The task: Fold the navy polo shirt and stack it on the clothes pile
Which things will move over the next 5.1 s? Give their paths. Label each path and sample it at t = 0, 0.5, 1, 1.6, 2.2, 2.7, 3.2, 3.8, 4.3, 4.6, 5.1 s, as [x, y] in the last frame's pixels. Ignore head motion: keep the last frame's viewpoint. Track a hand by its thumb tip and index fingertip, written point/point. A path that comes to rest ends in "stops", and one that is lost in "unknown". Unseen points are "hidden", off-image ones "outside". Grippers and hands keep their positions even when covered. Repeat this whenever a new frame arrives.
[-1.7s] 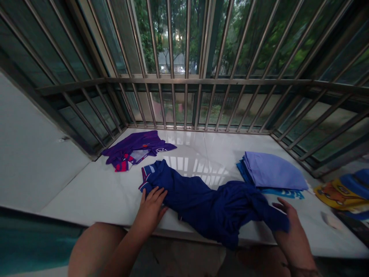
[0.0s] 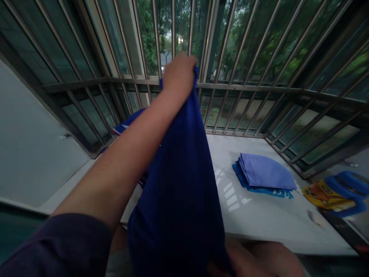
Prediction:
navy polo shirt: [182, 189] [188, 202] [176, 202] [183, 208] [183, 212] [183, 204] [176, 200] [182, 200] [181, 201] [182, 200] [177, 201]
left hand: [190, 62]/[182, 88] [180, 186]/[188, 177] [130, 186]/[128, 179] [141, 188]/[142, 178] [174, 178]/[175, 169] [172, 171]/[171, 162] [164, 167]/[166, 159] [193, 172]/[194, 166] stops

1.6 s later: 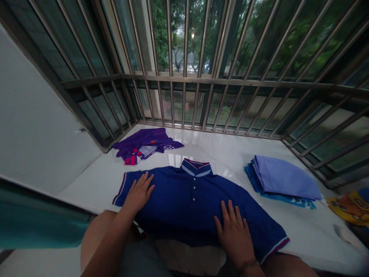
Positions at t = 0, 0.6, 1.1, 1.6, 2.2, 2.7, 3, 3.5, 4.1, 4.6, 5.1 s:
navy polo shirt: [190, 208] [191, 212] [191, 204] [184, 199] [190, 200] [190, 200] [191, 200] [185, 200] [186, 201] [187, 203] [176, 189]
left hand: [149, 184]/[150, 174] [182, 176]/[184, 167] [180, 169]/[179, 160] [172, 165]/[174, 156] [201, 171]/[203, 165] [202, 172]/[203, 164] [202, 173]/[203, 164] [201, 170]/[203, 164] [200, 171]/[202, 166] [209, 176]/[206, 174] [212, 180]/[211, 176]
right hand: [217, 217]/[222, 203] [200, 184]/[202, 172] [202, 170]/[203, 161] [251, 213]/[257, 211] [262, 185]/[264, 191] [259, 204]/[265, 201] [245, 190]/[245, 182] [237, 223]/[235, 212] [241, 221]/[237, 215] [228, 207]/[230, 197] [225, 207]/[230, 197]

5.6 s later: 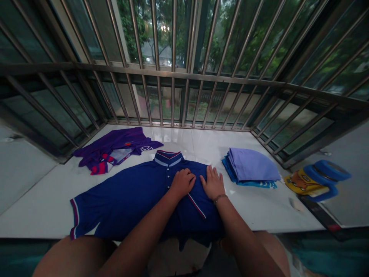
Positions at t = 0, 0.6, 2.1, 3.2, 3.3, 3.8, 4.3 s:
navy polo shirt: [155, 194] [166, 204] [165, 204] [174, 206] [174, 204] [171, 203] [165, 204]
left hand: [194, 178]/[195, 177] [94, 193]/[72, 201] [105, 227]/[116, 215] [121, 194]/[132, 184] [130, 185]/[135, 176] [125, 174]/[124, 166] [136, 173]/[132, 165]
right hand: [201, 175]/[207, 166] [202, 175]/[208, 166] [138, 173]/[140, 171] [116, 240]/[120, 215] [118, 235]/[119, 222] [121, 236]/[120, 220] [176, 167]/[176, 165]

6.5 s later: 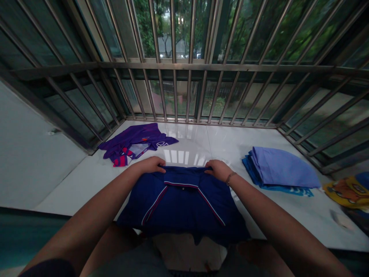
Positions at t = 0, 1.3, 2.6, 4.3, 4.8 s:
navy polo shirt: [182, 204] [191, 198] [189, 192] [191, 209] [192, 221]
left hand: [166, 172]/[160, 170] [158, 215]/[161, 208] [138, 192]/[128, 205] [124, 237]/[121, 241] [117, 252]/[113, 248]
right hand: [205, 171]/[205, 169] [233, 216]/[228, 208] [244, 222]/[245, 234] [266, 261]/[262, 265] unknown

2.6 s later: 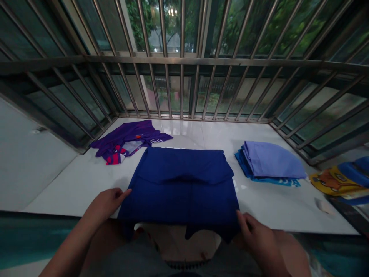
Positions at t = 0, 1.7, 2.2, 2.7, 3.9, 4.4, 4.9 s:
navy polo shirt: [183, 187] [185, 203] [185, 214] [184, 180] [188, 155] [190, 181] [190, 186]
left hand: [132, 190]/[122, 203] [118, 234]/[115, 237] [110, 248]/[106, 244] [117, 180]/[116, 183] [156, 147]/[152, 146] [142, 196]/[152, 190] [127, 211]/[138, 207]
right hand: [236, 213]/[236, 224] [256, 248]/[253, 252] unknown

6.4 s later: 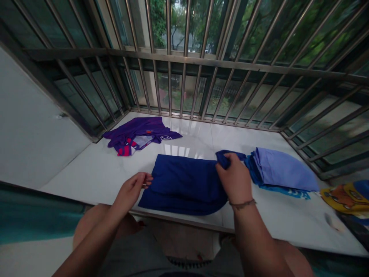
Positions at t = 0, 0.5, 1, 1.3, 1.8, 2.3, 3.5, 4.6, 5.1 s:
navy polo shirt: [187, 183] [179, 182] [174, 180] [177, 186] [176, 183] [202, 195] [285, 169] [288, 171] [288, 171]
purple jersey with red-striped trim: [140, 133] [140, 133] [140, 133] [140, 133] [140, 133] [140, 133] [140, 133] [142, 136] [178, 168]
left hand: [145, 173]/[151, 177] [165, 154]/[162, 158] [156, 156]/[153, 150] [169, 168]/[168, 159] [168, 171]/[158, 161] [184, 216]/[187, 194] [264, 192]/[272, 184] [152, 158]/[154, 159] [207, 172]/[211, 173]
right hand: [218, 163]/[221, 158] [150, 186]/[150, 186] [142, 219]/[149, 215] [180, 159]/[182, 156] [189, 170]/[198, 163] [221, 186]/[221, 189] unknown

